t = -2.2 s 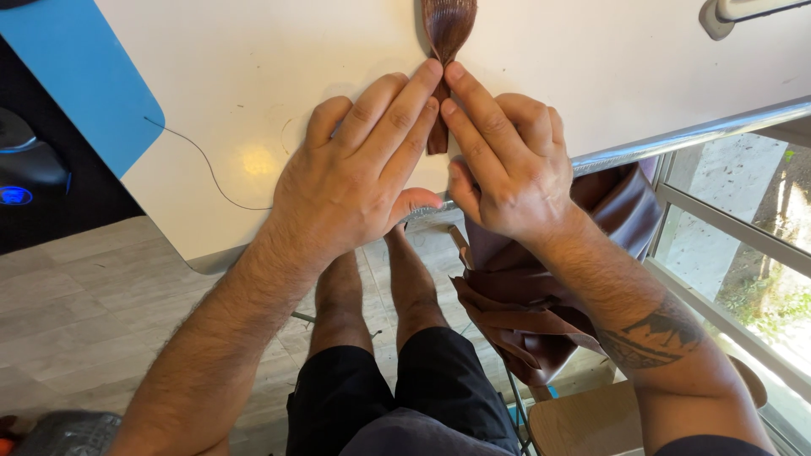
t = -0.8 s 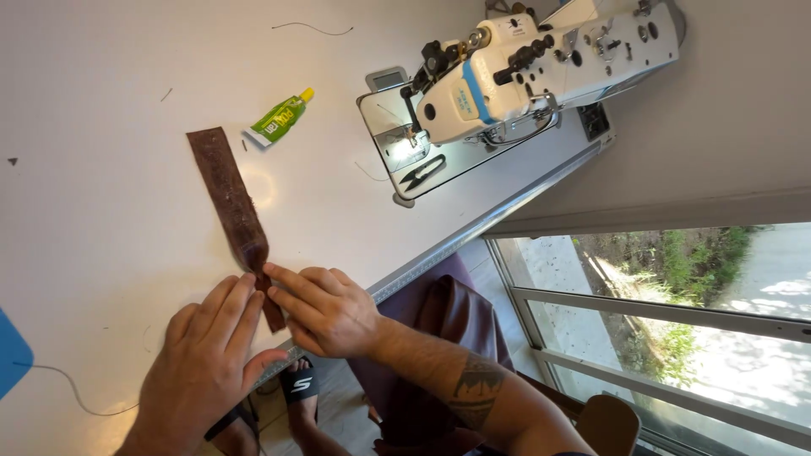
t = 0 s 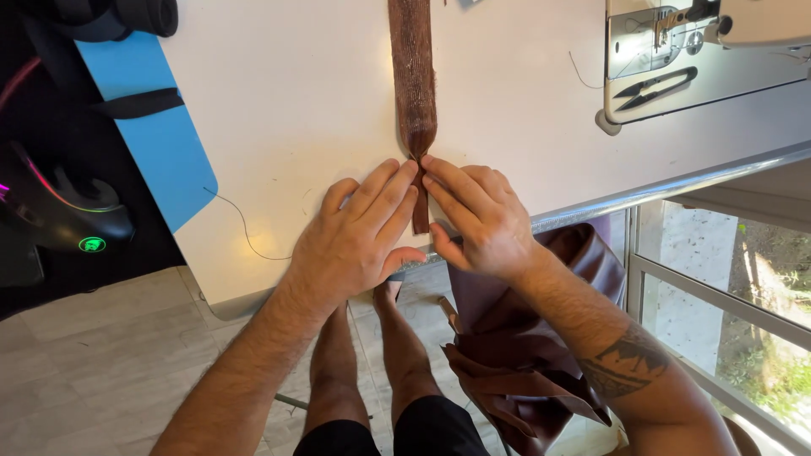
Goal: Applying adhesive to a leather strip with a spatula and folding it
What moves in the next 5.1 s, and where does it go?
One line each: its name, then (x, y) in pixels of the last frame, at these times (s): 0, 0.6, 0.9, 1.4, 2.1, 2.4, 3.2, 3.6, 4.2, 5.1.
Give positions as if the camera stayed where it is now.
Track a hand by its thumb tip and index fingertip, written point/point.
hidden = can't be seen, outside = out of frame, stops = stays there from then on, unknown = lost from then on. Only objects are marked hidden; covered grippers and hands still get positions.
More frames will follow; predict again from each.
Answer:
brown leather strip: (414, 99) (414, 99) (415, 94) (414, 97) (414, 103) (415, 104) (415, 113) (418, 114) (418, 121) (415, 125)
left hand: (430, 255)/(412, 186) (429, 246)/(415, 177) (430, 249)/(414, 175) (434, 252)/(415, 174) (437, 253)/(410, 165) (435, 252)/(412, 165) (433, 257)/(411, 171) (436, 252)/(413, 169) (436, 261)/(409, 171) (434, 255)/(404, 162)
right hand: (426, 224)/(423, 180) (426, 219)/(420, 176) (427, 219)/(422, 172) (426, 220)/(421, 171) (430, 218)/(425, 170) (431, 219)/(422, 165) (431, 218)/(424, 172) (429, 220)/(424, 165) (428, 220)/(423, 171) (424, 221)/(424, 162)

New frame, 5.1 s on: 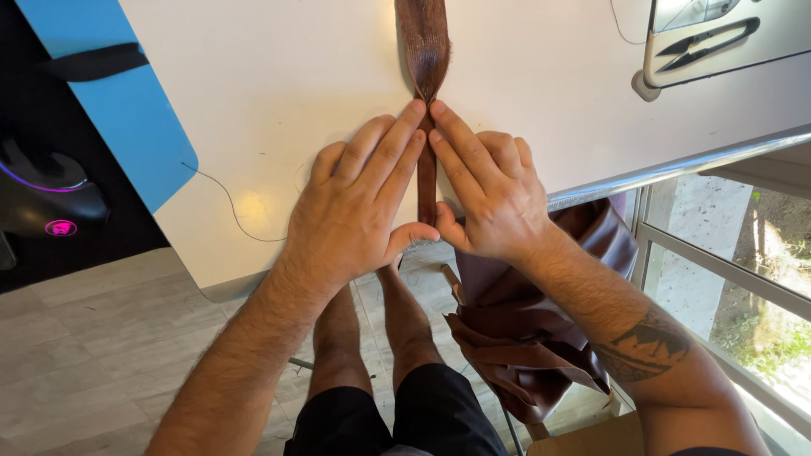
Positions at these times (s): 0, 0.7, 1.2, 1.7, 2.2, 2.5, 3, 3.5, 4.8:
left hand: (444, 236)/(413, 131) (443, 240)/(415, 141) (439, 239)/(420, 140) (449, 237)/(415, 134) (437, 228)/(414, 114) (438, 226)/(413, 110) (439, 226)/(414, 116) (446, 236)/(416, 122) (445, 228)/(415, 112)
right hand: (434, 199)/(436, 132) (436, 200)/(436, 141) (432, 198)/(435, 137) (437, 181)/(434, 120) (438, 183)/(437, 115) (437, 183)/(433, 112) (439, 182)/(432, 119) (442, 184)/(436, 123) (432, 184)/(435, 103)

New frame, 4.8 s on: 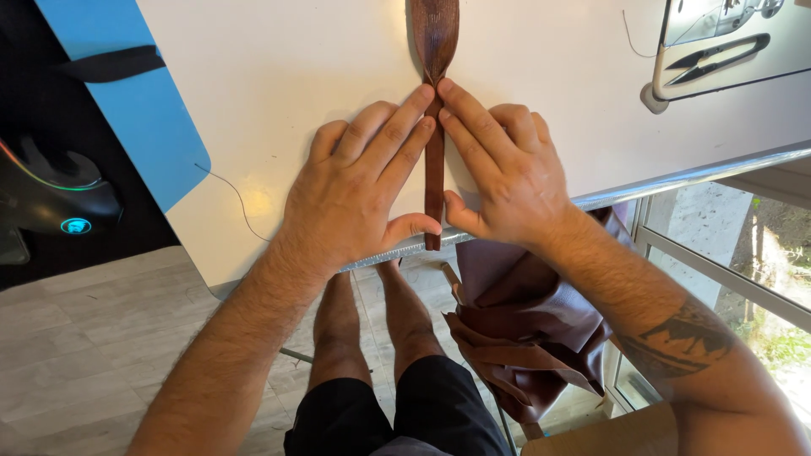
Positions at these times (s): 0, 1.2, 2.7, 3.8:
left hand: (450, 233)/(424, 119) (457, 202)/(424, 92) (457, 198)/(424, 87) (455, 202)/(423, 74)
right hand: (439, 190)/(443, 110) (438, 191)/(438, 105) (431, 185)/(438, 89) (441, 158)/(440, 81)

